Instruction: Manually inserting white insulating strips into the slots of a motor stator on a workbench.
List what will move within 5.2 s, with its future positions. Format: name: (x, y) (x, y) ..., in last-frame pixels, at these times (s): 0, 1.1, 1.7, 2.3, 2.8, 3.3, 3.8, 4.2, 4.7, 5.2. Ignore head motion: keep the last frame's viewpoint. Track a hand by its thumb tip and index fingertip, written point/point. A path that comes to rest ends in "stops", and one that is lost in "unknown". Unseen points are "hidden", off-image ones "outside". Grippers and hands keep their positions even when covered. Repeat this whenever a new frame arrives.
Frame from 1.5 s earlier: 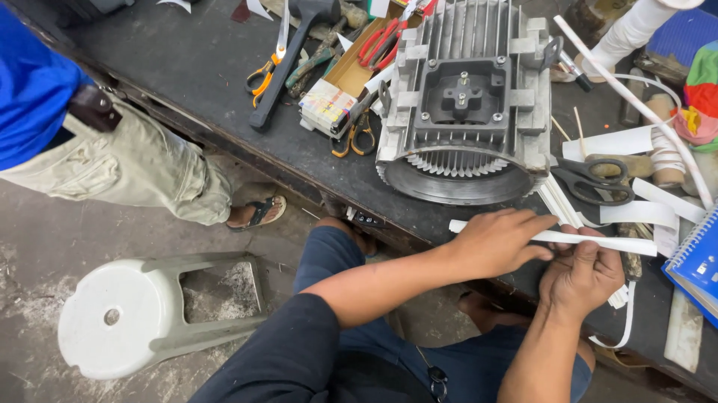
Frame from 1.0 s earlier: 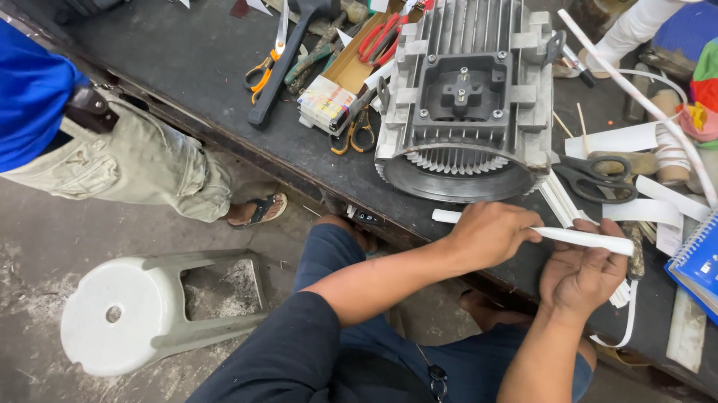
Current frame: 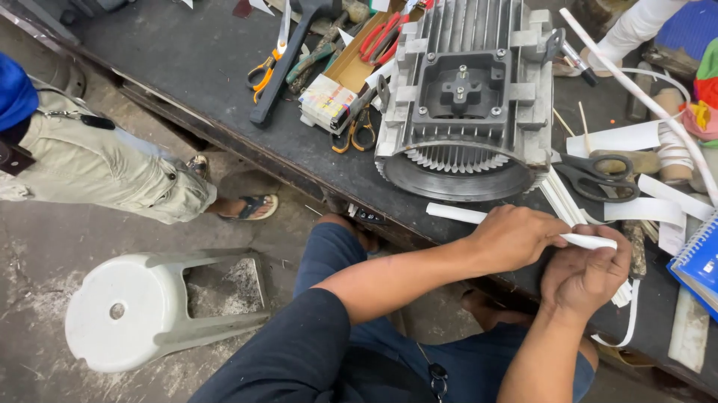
folded white insulating strip stack: (522, 226) (524, 231) (533, 232) (534, 232) (543, 234) (556, 235) (602, 239) (595, 235) (593, 242) (608, 238)
left hand: (559, 237)/(558, 242) (536, 247)/(536, 224) (513, 233)/(521, 225) (507, 233)/(517, 224) (515, 234)/(520, 231) (505, 227)/(503, 235) (529, 236)/(529, 240) (523, 230)/(531, 227) (519, 232)/(527, 233) (508, 231)/(515, 225)
right hand: (609, 248)/(601, 235) (562, 236)/(564, 234) (536, 233)/(541, 226) (537, 229)/(542, 222) (523, 227)/(526, 228) (542, 229)/(539, 228) (554, 238)/(549, 233) (544, 228)/(541, 224) (538, 228)/(533, 232) (553, 229)/(548, 226)

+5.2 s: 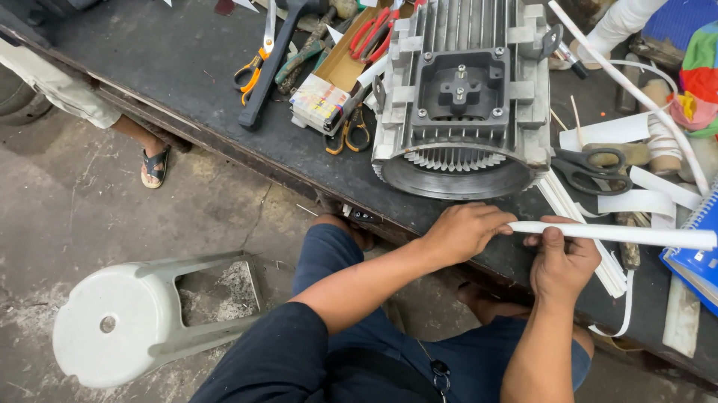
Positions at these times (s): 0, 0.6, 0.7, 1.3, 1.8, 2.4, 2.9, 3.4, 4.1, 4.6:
folded white insulating strip stack: (606, 232) (598, 244) (603, 248) (550, 237) (546, 244) (476, 222) (461, 220) (462, 220) (451, 219) (451, 215)
left hand: (507, 228)/(513, 222) (509, 236)/(514, 224) (502, 234)/(506, 220) (465, 224)/(467, 223) (514, 253)/(524, 220) (471, 219)/(467, 221) (457, 219)/(452, 214) (473, 225)/(465, 223) (459, 227)/(459, 214) (490, 231)/(491, 222)
right hand: (551, 225)/(546, 221) (513, 227)/(519, 226) (517, 227)/(521, 226) (535, 239)/(527, 222) (519, 238)/(521, 229) (502, 231)/(513, 222) (477, 231)/(480, 225) (477, 230)/(480, 221) (495, 234)/(490, 221) (497, 231)/(499, 220)

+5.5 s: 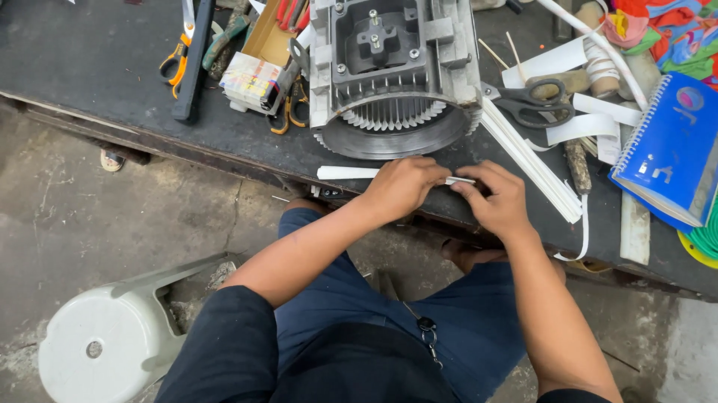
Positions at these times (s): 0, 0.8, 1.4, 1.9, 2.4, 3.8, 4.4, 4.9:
folded white insulating strip stack: (396, 176) (424, 180) stops
white insulating strip: hidden hidden (521, 145) (521, 147) (452, 194) (451, 171) (459, 173) (452, 169)
left hand: (441, 179)/(446, 180) (457, 195)/(477, 185) (471, 199)/(478, 180) (472, 202)/(476, 182) (427, 198)/(430, 181) (418, 170)/(418, 167) (416, 170)/(414, 172) (412, 164)/(411, 165)
right hand: (453, 179)/(457, 174) (546, 178)/(557, 156) (557, 176)/(555, 171) (547, 176)/(553, 182) (522, 208)/(515, 208) (430, 171)/(432, 171) (432, 171)/(434, 172) (437, 167)/(439, 164)

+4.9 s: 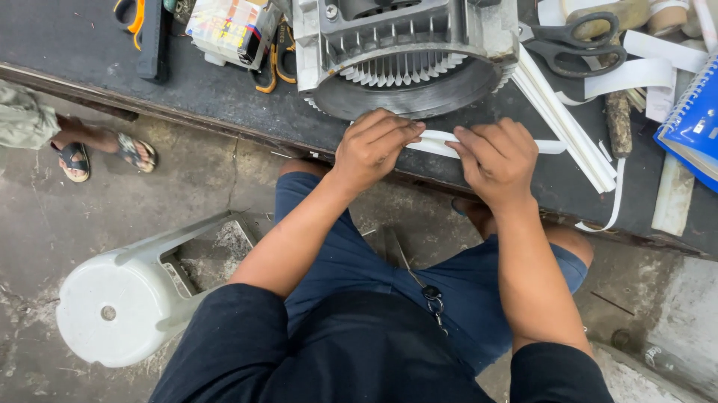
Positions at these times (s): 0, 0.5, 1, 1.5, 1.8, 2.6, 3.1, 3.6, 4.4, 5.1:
folded white insulating strip stack: (427, 148) (430, 147) (428, 144) (431, 141) (434, 147) (412, 147) (408, 142) (413, 146) (427, 145) (428, 149)
white insulating strip: (471, 139) (460, 138) (467, 142) (440, 137) (440, 144) (417, 145) (411, 139) (413, 144) (427, 145) hidden
left hand: (422, 133)/(422, 134) (426, 139)/(428, 128) (461, 141)/(460, 138) (454, 149)/(453, 131) (456, 146)/(454, 149) (449, 150)/(446, 142) (455, 147)/(455, 139) (461, 155)/(460, 134) (454, 156)/(453, 151) (461, 167)/(451, 151)
right hand: (453, 136)/(455, 132) (452, 145)/(465, 124) (472, 142)/(474, 138) (471, 143)/(474, 137) (469, 149)/(475, 140) (465, 154)/(471, 145) (470, 153)/(483, 137) (479, 150)/(488, 146) (482, 164)/(489, 154) (561, 134)/(567, 126)

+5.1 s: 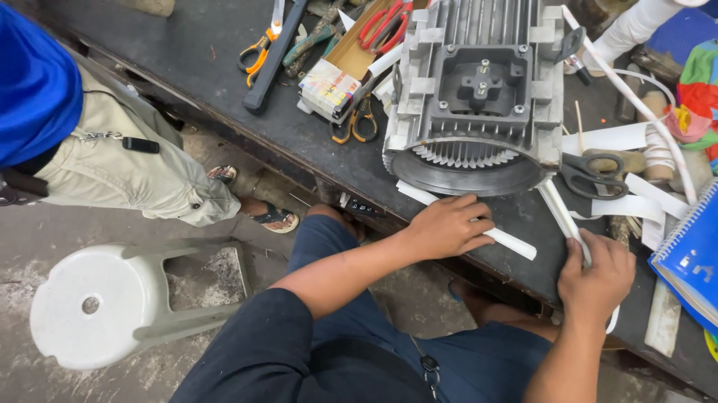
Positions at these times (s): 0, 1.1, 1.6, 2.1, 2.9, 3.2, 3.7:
white insulating strip: (565, 218) (578, 218) (596, 213) (604, 220) (606, 227) stops
right hand: (576, 237)/(582, 232) (582, 237)/(591, 241) (602, 245)/(607, 241) (598, 247)/(606, 265) (603, 252)/(610, 258) stops

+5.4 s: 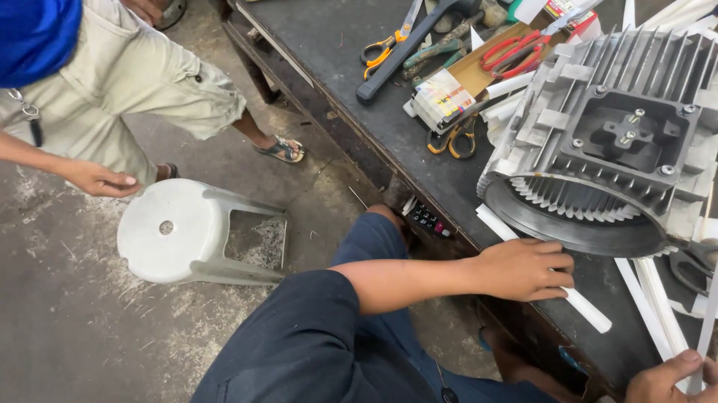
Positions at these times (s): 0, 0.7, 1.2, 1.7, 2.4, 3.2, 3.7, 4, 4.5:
white insulating strip: (708, 325) (707, 320) (707, 319) (708, 321) (708, 320) (701, 319) (697, 315) (692, 315) (691, 315)

